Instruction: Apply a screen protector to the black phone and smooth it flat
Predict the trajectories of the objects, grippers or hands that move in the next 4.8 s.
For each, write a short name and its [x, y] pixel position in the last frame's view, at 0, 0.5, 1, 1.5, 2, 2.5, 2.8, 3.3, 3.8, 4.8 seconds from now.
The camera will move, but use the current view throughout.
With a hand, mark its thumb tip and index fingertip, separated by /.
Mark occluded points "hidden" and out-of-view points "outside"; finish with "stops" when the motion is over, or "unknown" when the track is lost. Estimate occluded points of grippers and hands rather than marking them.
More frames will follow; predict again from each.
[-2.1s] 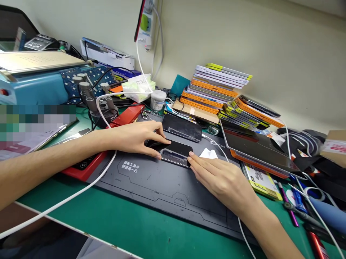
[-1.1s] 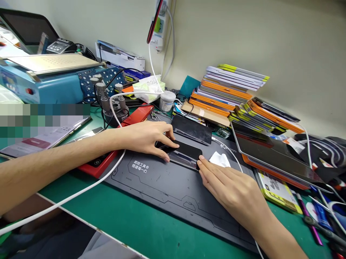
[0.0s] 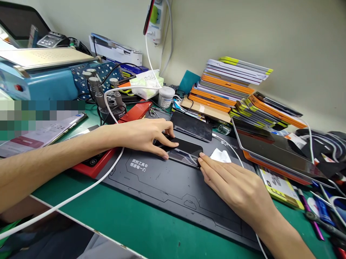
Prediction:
right hand: [206, 169]/[200, 164] [208, 167]/[204, 163] [209, 167]/[204, 163] [208, 166]/[205, 161] [212, 166]/[201, 160] [200, 162]/[202, 143] [200, 163]/[201, 144] [198, 166]/[199, 146] [197, 166]/[200, 152] [198, 168]/[198, 154]

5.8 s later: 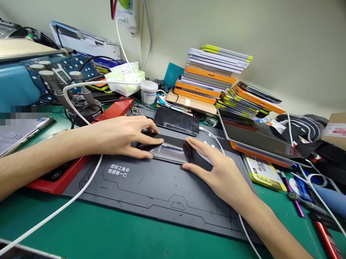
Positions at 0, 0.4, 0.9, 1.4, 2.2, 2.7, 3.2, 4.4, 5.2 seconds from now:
right hand: [184, 163]/[187, 139] [185, 163]/[188, 137] [185, 164]/[188, 139] [184, 164]/[188, 146] [185, 163]/[186, 149] [186, 166]/[185, 149] [187, 164]/[186, 149] [188, 163]/[188, 142] [187, 163]/[187, 147]

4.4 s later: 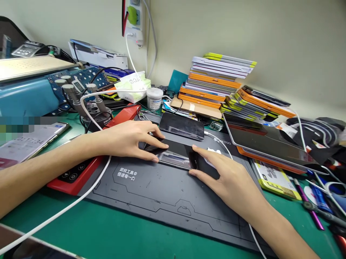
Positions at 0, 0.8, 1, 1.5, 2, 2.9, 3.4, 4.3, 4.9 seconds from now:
small white wipe: [214, 152] hidden hidden hidden hidden hidden hidden hidden [217, 164]
right hand: [194, 168]/[193, 147] [193, 168]/[192, 152] [193, 168]/[192, 153] [193, 168]/[192, 153] [194, 169]/[191, 152] [192, 168]/[193, 155] [193, 169]/[191, 158] [200, 166]/[189, 155] [214, 158]/[212, 160]

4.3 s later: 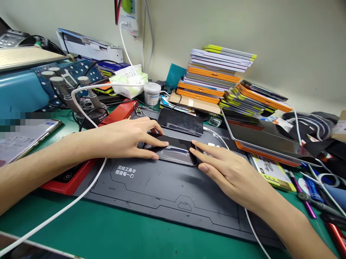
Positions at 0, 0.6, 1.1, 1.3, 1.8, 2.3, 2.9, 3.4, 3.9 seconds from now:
small white wipe: hidden [217, 159] [213, 157] [209, 157] [186, 156] [184, 156] [184, 157] [182, 154] [179, 149]
right hand: [200, 162]/[189, 151] [214, 154]/[211, 155] [209, 155]/[206, 156] [212, 152]/[205, 154] [193, 169]/[185, 161] [193, 171]/[182, 163] [196, 169]/[184, 162] [193, 168]/[180, 160] [189, 169]/[177, 155]

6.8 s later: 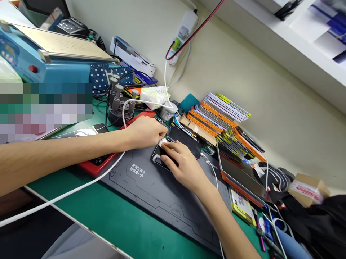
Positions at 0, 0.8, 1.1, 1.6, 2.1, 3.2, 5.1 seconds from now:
small white wipe: [164, 143] [164, 153] [159, 147] [157, 155] [157, 157] [163, 164] [164, 153]
left hand: [157, 134]/[155, 140] [157, 135]/[156, 140] [157, 135]/[155, 140] [156, 135]/[155, 141] [155, 135]/[156, 140] [154, 135]/[153, 140] [164, 145]/[167, 147]
right hand: [163, 158]/[157, 147] [167, 176]/[160, 155] [160, 167]/[153, 151] [157, 175]/[150, 158] [160, 177]/[151, 161] [164, 179]/[156, 167] unknown

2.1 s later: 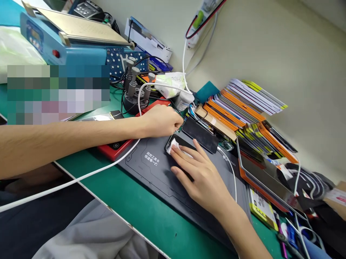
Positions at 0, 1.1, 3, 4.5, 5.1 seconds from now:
small white wipe: [173, 147] [179, 155] [180, 144] [177, 133] [190, 164]
left hand: [170, 125]/[171, 131] [169, 125]/[169, 130] [180, 136]/[183, 138] [182, 124]/[178, 128] [182, 126]/[179, 129]
right hand: [176, 167]/[167, 150] [180, 170]/[172, 157] unknown

